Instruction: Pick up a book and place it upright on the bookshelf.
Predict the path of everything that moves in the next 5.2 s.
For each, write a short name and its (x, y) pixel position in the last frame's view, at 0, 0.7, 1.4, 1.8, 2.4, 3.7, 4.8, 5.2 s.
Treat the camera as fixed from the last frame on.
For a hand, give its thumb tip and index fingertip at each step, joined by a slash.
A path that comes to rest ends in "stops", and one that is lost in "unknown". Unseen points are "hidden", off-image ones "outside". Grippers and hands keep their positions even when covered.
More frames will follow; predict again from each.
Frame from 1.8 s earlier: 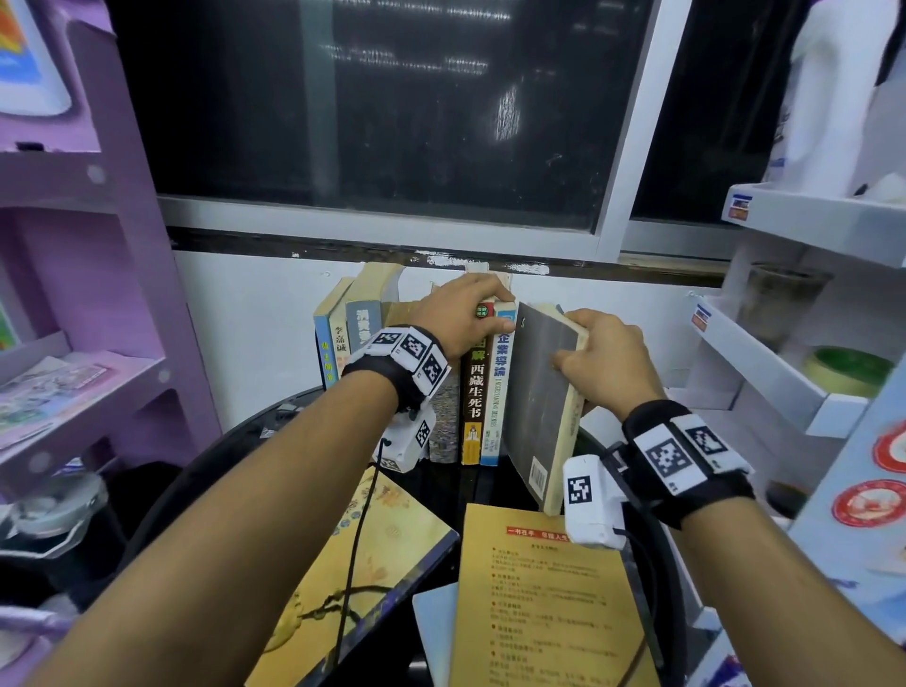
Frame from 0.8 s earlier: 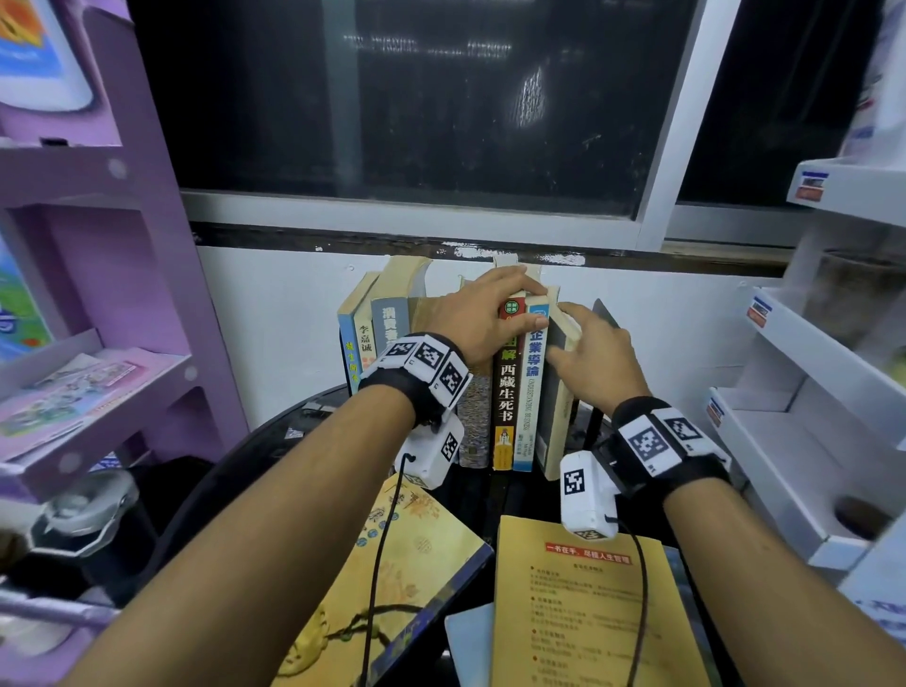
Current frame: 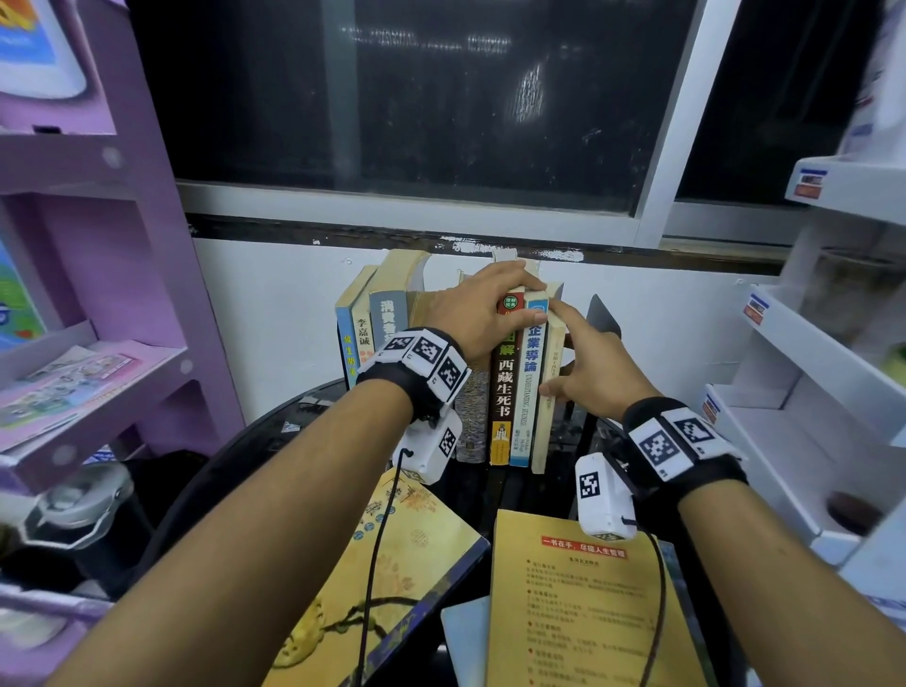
large mustard-yellow book with red banner: (589, 612) (589, 612) (589, 612) (589, 612) (589, 612) (582, 618) (582, 582) (576, 516)
left hand: (541, 309)/(540, 287) (541, 309)/(539, 288) (542, 310)/(542, 286) (541, 327)/(539, 280) (529, 364)/(531, 331) (559, 583)/(528, 510) (574, 540)/(569, 468) (567, 482)/(568, 400)
right hand: (539, 384)/(541, 299) (535, 381)/(535, 296) (534, 380)/(555, 293) (542, 372)/(559, 302) (586, 449)/(590, 433) (614, 619)/(617, 529) (639, 581)/(640, 517) (651, 480)/(664, 430)

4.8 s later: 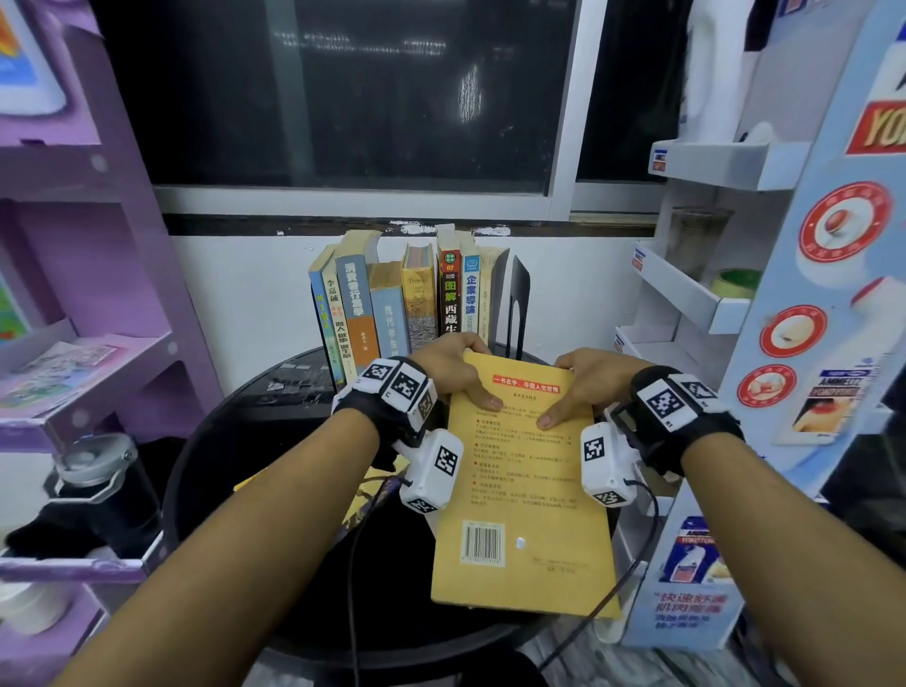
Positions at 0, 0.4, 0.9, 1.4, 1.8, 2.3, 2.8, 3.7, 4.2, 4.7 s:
large mustard-yellow book with red banner: (524, 479) (513, 425) (498, 393) (543, 380) (544, 356) (526, 344) (515, 326) (498, 306) stops
left hand: (496, 407)/(492, 365) (484, 361)/(481, 308) (470, 331)/(473, 276) (480, 287)/(479, 243) (489, 268)/(473, 240) (503, 270)/(482, 238) (493, 272)/(478, 237) (488, 276)/(478, 248) (483, 283)/(473, 244) (475, 285)/(469, 250)
right hand: (540, 426)/(544, 394) (537, 351)/(547, 325) (529, 336)/(513, 290) (557, 293)/(555, 259) (555, 284)/(556, 255) (535, 276)/(537, 260) (521, 270)/(527, 253) (489, 258)/(494, 249) (488, 266)/(493, 230) (484, 297)/(483, 236)

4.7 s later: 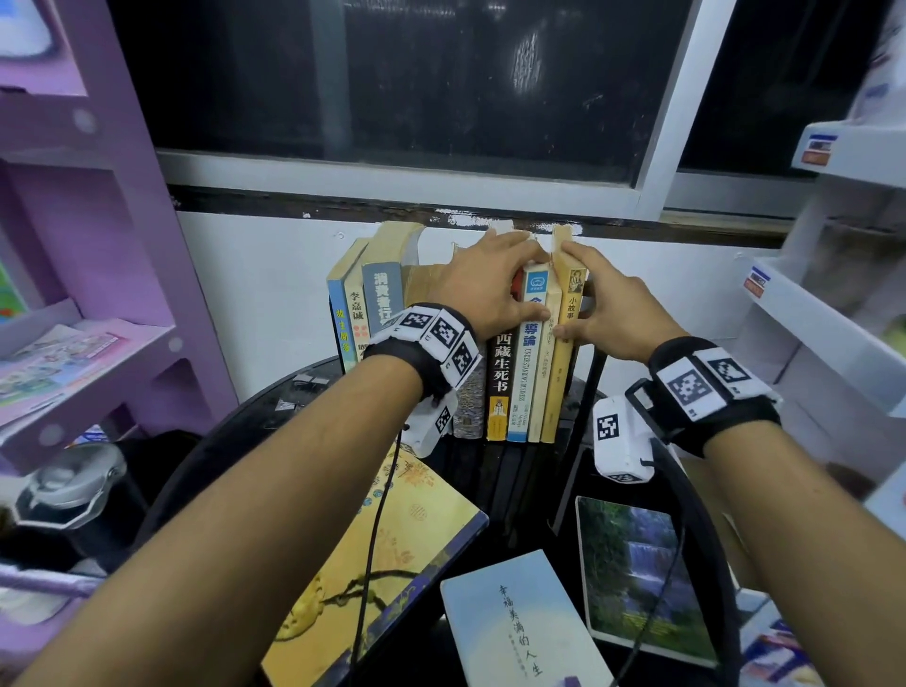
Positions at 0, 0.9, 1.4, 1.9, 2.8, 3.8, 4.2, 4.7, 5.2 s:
small light-blue book with colorful houses: (524, 630) (524, 630) (524, 630) (524, 630) (532, 629) (540, 537) (591, 504) (630, 447) (608, 422)
left hand: (547, 312)/(541, 262) (545, 303)/(543, 254) (542, 332)/(541, 273) (530, 492)/(531, 428) (493, 683)/(505, 553) (502, 512)/(496, 481) (567, 437)/(575, 410) (600, 292)/(595, 254) (595, 296)/(593, 246)
right hand: (557, 328)/(562, 244) (561, 327)/(579, 247) (576, 366)/(580, 307) (560, 517)/(557, 462) (544, 672)/(537, 558) (558, 539)/(568, 466) (612, 461)/(602, 434) (650, 407)/(639, 388) (621, 390)/(617, 361)

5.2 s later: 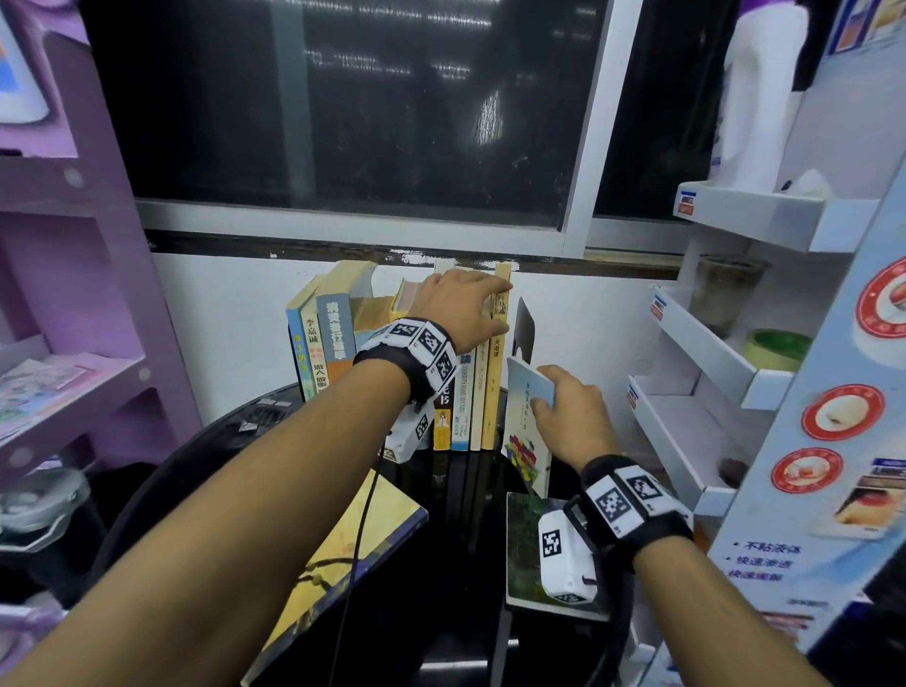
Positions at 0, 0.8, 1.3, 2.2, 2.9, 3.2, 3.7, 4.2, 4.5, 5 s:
small light-blue book with colorful houses: (528, 424) (499, 402) (496, 389) (490, 386) (487, 383) (488, 390) (507, 417) stops
left hand: (509, 318)/(508, 278) (499, 314)/(500, 280) (499, 313)/(499, 279) (497, 312)/(499, 282) (503, 319)/(504, 281) (501, 323)/(504, 282) (530, 421)/(537, 383) (545, 529)/(536, 477) (543, 555)/(534, 489) (541, 556)/(532, 487)
right hand: (534, 395)/(533, 372) (498, 386)/(497, 353) (500, 376)/(499, 338) (496, 399)/(496, 340) (496, 396)/(497, 338) (506, 399)/(504, 354) (533, 467)/(536, 426) (552, 543)/(559, 487) (556, 556)/(559, 494) (554, 567)/(554, 497)

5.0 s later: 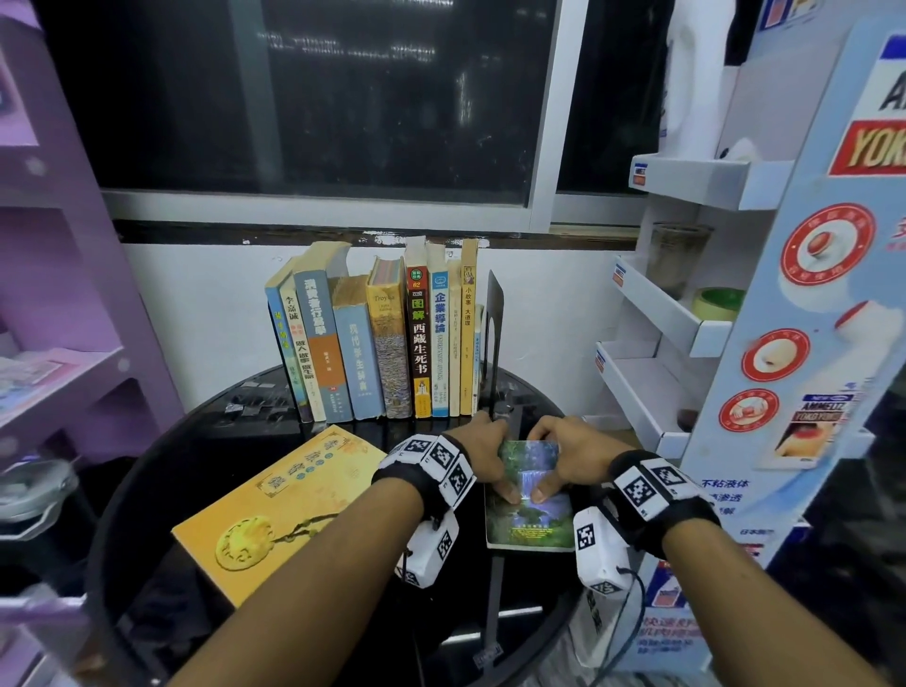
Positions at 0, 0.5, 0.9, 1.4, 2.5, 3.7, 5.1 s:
small green book with waterfall cover: (529, 494) (510, 448) (505, 414) (502, 382) (479, 365) stops
yellow book with gold pendant picture: (294, 510) (294, 510) (294, 510) (294, 510) (294, 510) (294, 510) (210, 549)
left hand: (517, 499)/(508, 442) (504, 442)/(499, 401) (494, 372)/(496, 346) (478, 286)/(473, 246) (469, 291)/(467, 259) (470, 292)/(468, 257) (315, 481)/(294, 437)
right hand: (528, 507)/(527, 448) (517, 441)/(520, 410) (514, 395)/(509, 377) (514, 368)/(507, 354) (478, 376)/(472, 334) (477, 370)/(476, 345) (344, 482)/(390, 442)

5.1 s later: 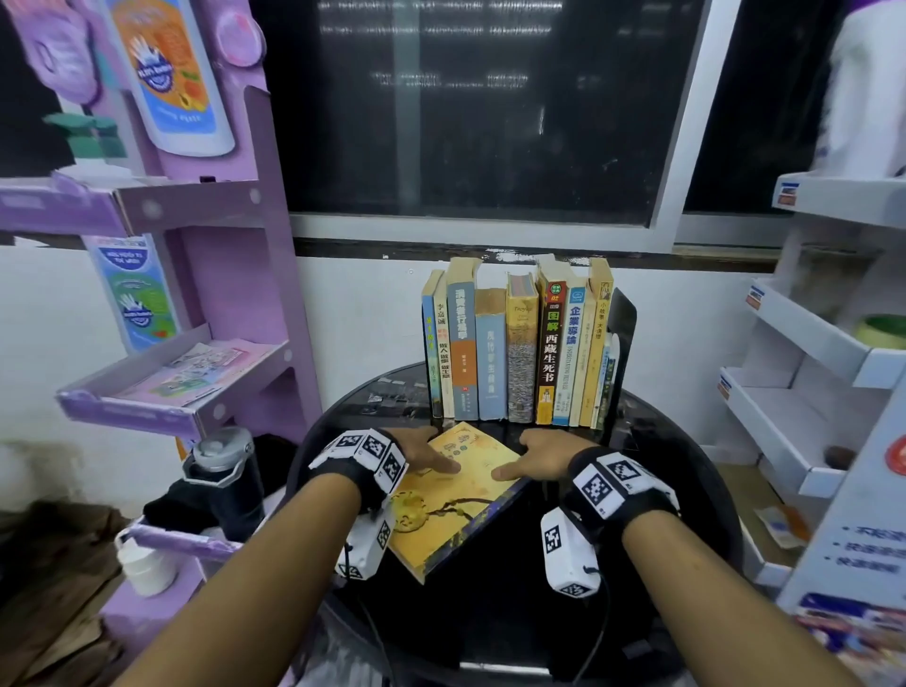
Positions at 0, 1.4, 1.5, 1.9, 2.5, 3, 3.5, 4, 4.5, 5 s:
yellow book with gold pendant picture: (446, 493) (480, 460) (497, 452) (582, 422) (715, 331) (705, 287) (675, 283) (659, 284) (638, 306) (628, 328)
left hand: (459, 468)/(433, 428) (482, 442)/(475, 405) (507, 437)/(491, 393) (582, 410)/(558, 353) (628, 338)/(617, 276) (645, 349)/(614, 282) (630, 345)/(601, 278) (621, 349)/(597, 277) (614, 354)/(599, 277) (611, 353)/(598, 277)
right hand: (487, 470)/(520, 442) (533, 447)/(541, 394) (543, 436)/(550, 388) (616, 384)/(598, 352) (744, 297)/(744, 270) (728, 262)/(730, 233) (692, 262)/(701, 237) (682, 266)/(685, 251) (650, 282)/(656, 265) (631, 299)/(634, 279)

